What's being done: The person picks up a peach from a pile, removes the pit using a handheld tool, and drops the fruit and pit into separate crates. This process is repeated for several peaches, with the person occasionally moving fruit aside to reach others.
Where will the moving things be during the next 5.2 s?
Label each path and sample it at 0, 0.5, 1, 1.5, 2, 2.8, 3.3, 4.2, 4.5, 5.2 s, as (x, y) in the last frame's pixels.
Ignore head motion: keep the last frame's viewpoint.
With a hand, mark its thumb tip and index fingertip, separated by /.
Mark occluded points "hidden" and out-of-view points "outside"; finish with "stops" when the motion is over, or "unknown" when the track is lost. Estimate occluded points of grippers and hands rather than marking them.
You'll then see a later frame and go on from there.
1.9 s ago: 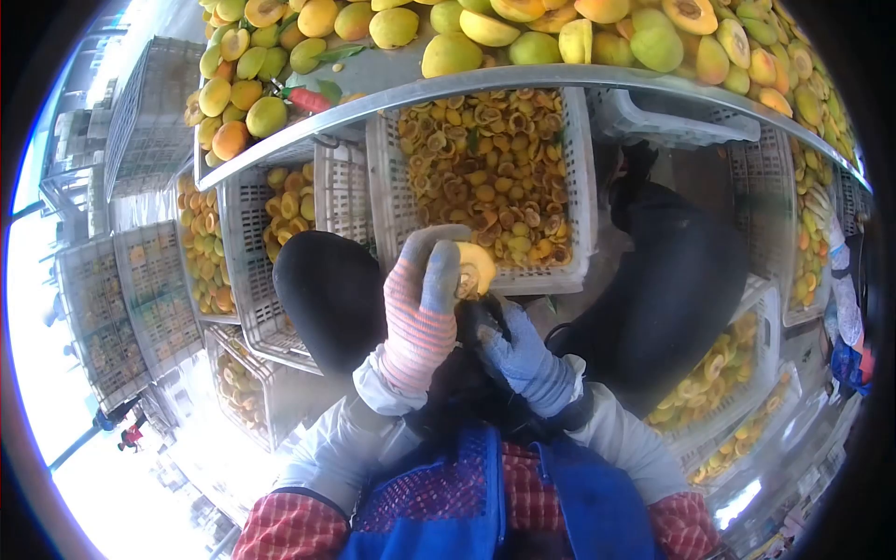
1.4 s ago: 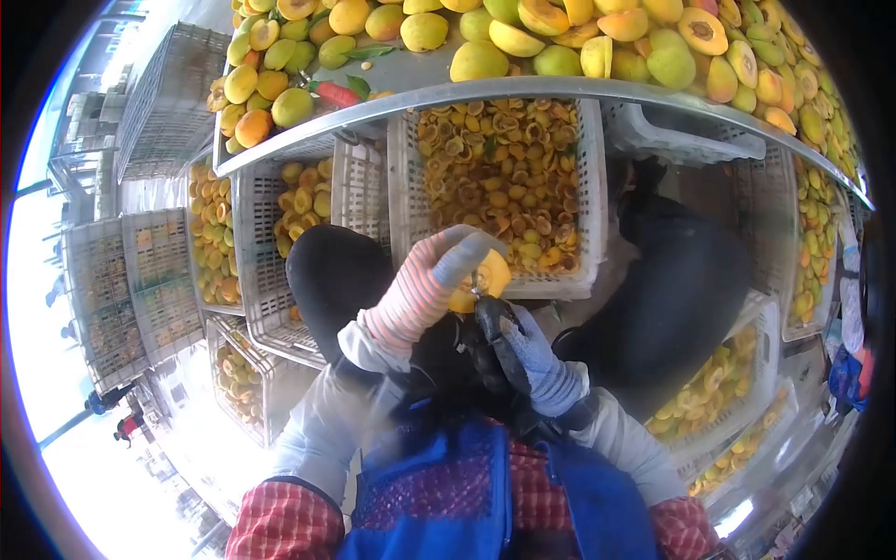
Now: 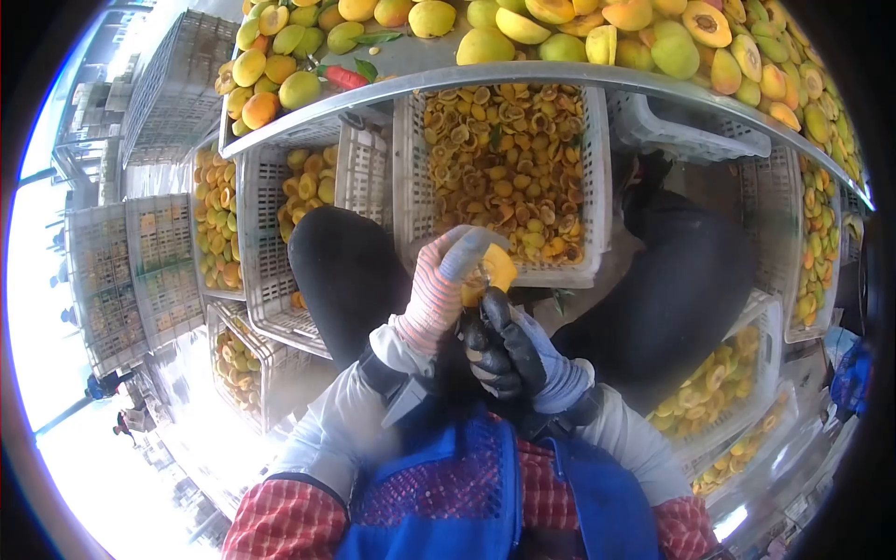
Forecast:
metal pitting tool: (486, 288) (483, 289) (481, 311) (476, 313) (499, 310) (480, 294) (469, 260) (550, 192) (501, 214) (489, 269)
yellow peach half: (489, 272) (489, 267) (483, 283) (476, 283) (461, 279) hidden hidden hidden hidden hidden
yellow peach half: (431, 18) (431, 18) (431, 18) (431, 18) (431, 18) (431, 18) (431, 18) (437, 45) (495, 183) (493, 229)
peach pit: hidden hidden (473, 294) (465, 293) (502, 283) (474, 270) (475, 236) hidden hidden hidden
left hand: (478, 231)/(499, 244) (478, 236)/(501, 245) (450, 241)/(495, 258) (446, 240)/(491, 253) (429, 237)/(468, 249) (459, 260)/(455, 257) (474, 251)/(459, 252) (444, 33)/(425, 11) (480, 175)/(492, 148) (481, 203)/(480, 200)
right hand: (500, 305)/(478, 335) (496, 289)/(482, 342) (496, 300)/(495, 356) (489, 300)/(491, 356) (509, 298)/(493, 352) (494, 280)/(477, 330) (487, 264)/(473, 305) (556, 204)/(519, 231) (511, 241)/(500, 220) (485, 288)/(482, 264)

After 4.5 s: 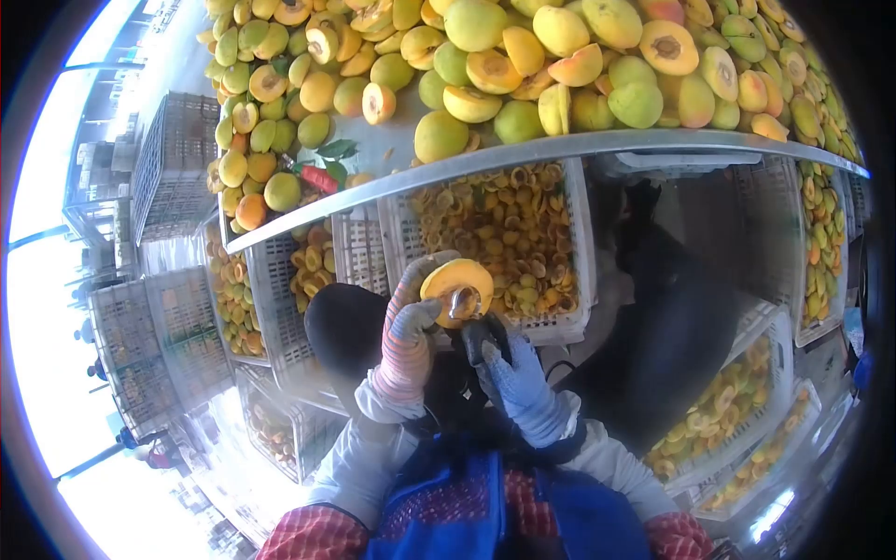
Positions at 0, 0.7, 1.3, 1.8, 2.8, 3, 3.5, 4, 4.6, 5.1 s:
metal pitting tool: (469, 312) (467, 357) (467, 352) (461, 357) (455, 378) (455, 380) (456, 384) (456, 380) (453, 386) (441, 381)
yellow peach half: (456, 291) (459, 334) (451, 328) (458, 342) (450, 351) (459, 353) (458, 350) (464, 350) (465, 360) (330, 370)
left hand: (434, 300)/(449, 258) (438, 323)/(444, 311) (442, 326)/(440, 306) (444, 323)/(457, 321) (458, 347)/(463, 334) (462, 338)/(471, 335) (464, 350)/(469, 337) (462, 341)/(475, 338) (439, 344)/(476, 346) (289, 370)/(315, 347)
right hand: (478, 340)/(470, 315) (463, 376)/(462, 351) (464, 369)/(459, 361) (467, 384)/(452, 369) (469, 372)/(456, 416) unknown

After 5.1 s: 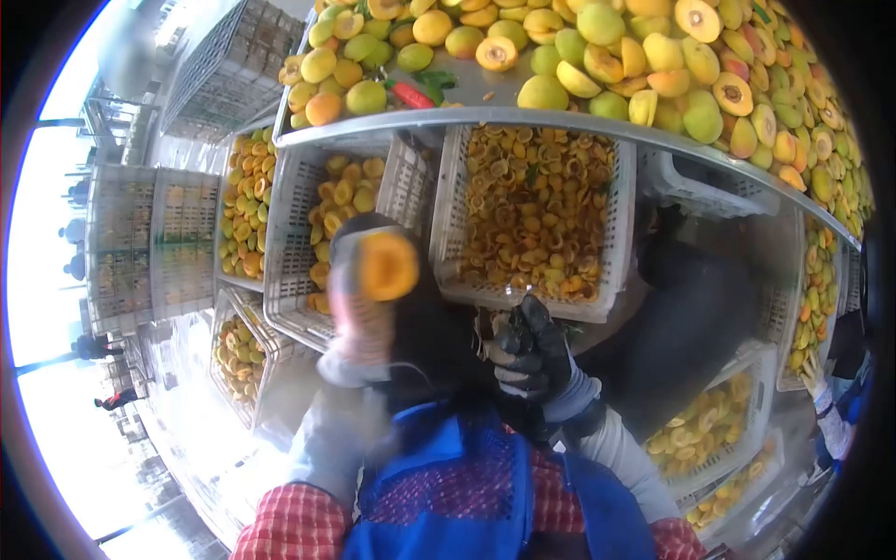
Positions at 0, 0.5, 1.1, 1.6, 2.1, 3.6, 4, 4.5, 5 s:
metal pitting tool: (510, 300) (533, 266) (547, 254) (574, 247) (540, 294) (532, 309) (548, 299) (540, 265) (535, 238)
large yellow-green peach half: (543, 94) (544, 95) (536, 230) (518, 263) (525, 260) (529, 282) (464, 282) hidden hidden
small orange peach half: (496, 53) (496, 53) (496, 53) (496, 53) (496, 53) (496, 53) (496, 53) (497, 53) (531, 216)
left hand: (346, 248)/(376, 238) (551, 100)/(508, 91) (560, 202)/(555, 180) (532, 210)/(542, 227) (532, 226)/(539, 224) (549, 263)/(555, 263) (433, 247)/(466, 248) (506, 53)/(482, 30) (548, 188)/(547, 180)
right hand: (533, 299)/(512, 339) (543, 275)/(515, 308) (563, 271)/(546, 256) (555, 274)/(564, 258) (528, 313)/(542, 282) (549, 308)/(521, 352) (560, 285)/(539, 336) (554, 265)/(523, 296) (539, 273)/(546, 245)

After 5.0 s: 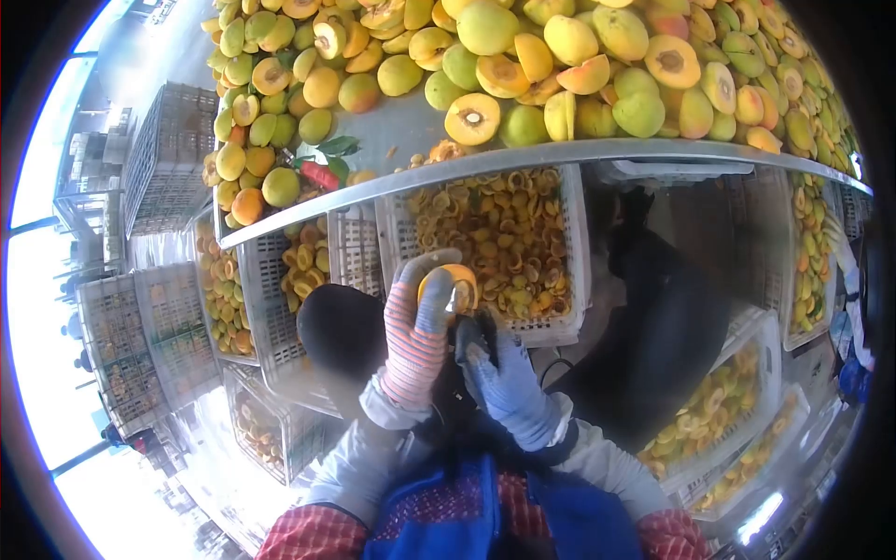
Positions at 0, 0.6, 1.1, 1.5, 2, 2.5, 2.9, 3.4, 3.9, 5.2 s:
metal pitting tool: (459, 311) (462, 365) (446, 389) (462, 332) (479, 313) (449, 341) (456, 358) (466, 363) (457, 378) (481, 349)
small orange peach half: (449, 290) (466, 348) (446, 355) hidden hidden hidden hidden hidden hidden hidden
small green peach half: (315, 126) (315, 126) (315, 126) (315, 126) (388, 201) (436, 325) (447, 342) (457, 344) (444, 348) (269, 307)
peach pit: hidden hidden (439, 368) (457, 310) (479, 286) hidden hidden hidden hidden hidden
left hand: (444, 277)/(450, 258) (452, 327)/(476, 332) (430, 324)/(457, 340) (295, 220)/(261, 216) (383, 205)/(385, 163) (414, 312)/(434, 297) (432, 320)/(455, 318) (458, 323)/(473, 329) (458, 340)/(464, 331) (279, 300)/(270, 292)
right hand: (469, 348)/(475, 312) (465, 394)/(451, 392) (466, 368)/(463, 418) (477, 320)/(457, 359) (491, 303)/(453, 338) (450, 373)/(450, 348) (455, 389)/(452, 367) (465, 390)/(460, 371) (472, 387)/(448, 403) (495, 337)/(483, 371)

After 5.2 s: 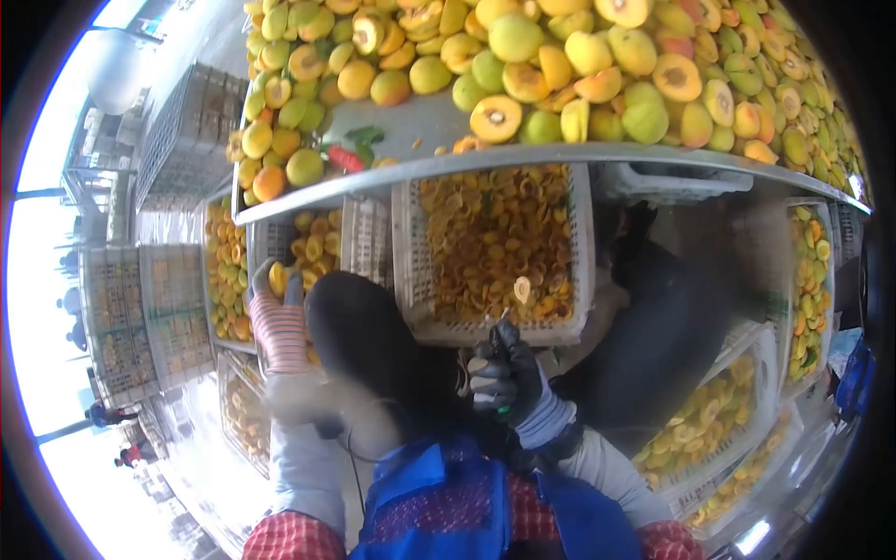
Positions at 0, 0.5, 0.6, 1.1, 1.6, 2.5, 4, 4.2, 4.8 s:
metal pitting tool: (491, 330) (516, 286) (526, 278) (489, 315) (491, 333) (480, 348) (505, 286) (511, 294) (485, 318)
yellow peach half: (496, 119) (504, 117) (485, 121) (485, 286) (489, 306) (476, 323) hidden hidden hidden
red-blushed peach half: (389, 87) (389, 87) (389, 87) (389, 87) (389, 87) (389, 87) (381, 108) (374, 128) (480, 298)
left hand: (295, 269)/(286, 263) (516, 115)/(476, 103) (501, 124)/(474, 114) (462, 270)/(473, 265) (482, 294)/(484, 288) (486, 306)/(492, 302) (406, 115)/(366, 89) (403, 129)/(364, 115) (464, 293)/(483, 265)
right hand: (505, 322)/(493, 351) (519, 296)/(491, 318) (528, 291)/(496, 303) (479, 343)/(498, 305) (485, 362)/(490, 331) (489, 377)/(467, 380) (509, 296)/(487, 314) (511, 306)/(486, 318) (490, 352)/(491, 325)

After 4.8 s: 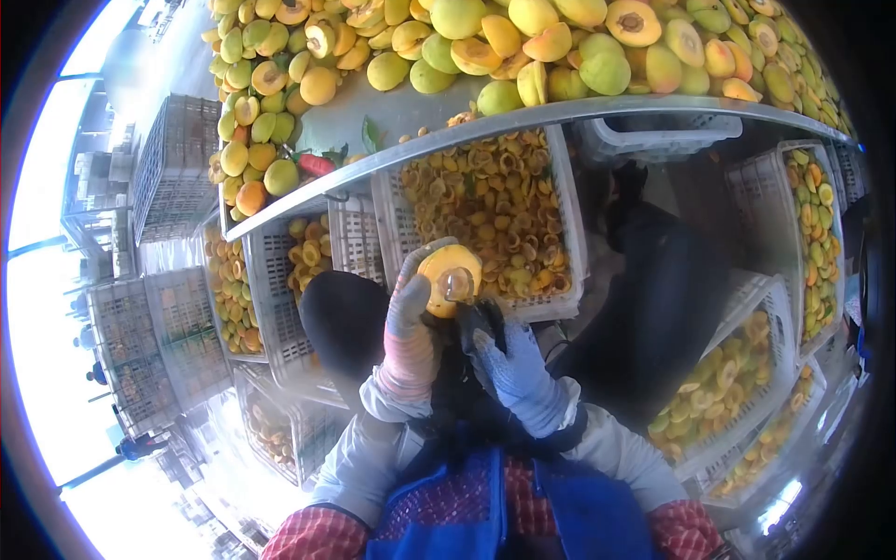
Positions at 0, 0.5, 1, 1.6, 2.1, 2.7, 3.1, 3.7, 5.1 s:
metal pitting tool: (461, 298) (466, 319) (466, 316) (463, 330) (474, 323) (474, 292) (466, 277) (440, 313) (472, 320)
red-blushed peach half: (449, 279) (456, 291) (453, 292) (462, 300) (427, 305) hidden hidden hidden hidden
yellow-green peach half: hidden hidden hidden hidden hidden (302, 129) (313, 135) (422, 291) (433, 300)
peach pit: (455, 284) (458, 299) hidden hidden (470, 296) (471, 273) (465, 255) hidden hidden
left hand: (421, 275)/(448, 244) (434, 279)/(455, 261) (437, 275)/(456, 272) (466, 284)/(466, 282) (382, 285)/(425, 284) (317, 130)/(290, 130) (323, 145)/(311, 124) (388, 273)/(425, 260) (406, 272)/(441, 278)
right hand: (469, 333)/(470, 305) (466, 350)/(466, 320) (470, 338)/(466, 319) (479, 331)/(455, 371) (497, 313)/(476, 356) (484, 289)/(462, 319) (480, 277)/(452, 314) (438, 349)/(445, 308) (486, 310)/(470, 354)

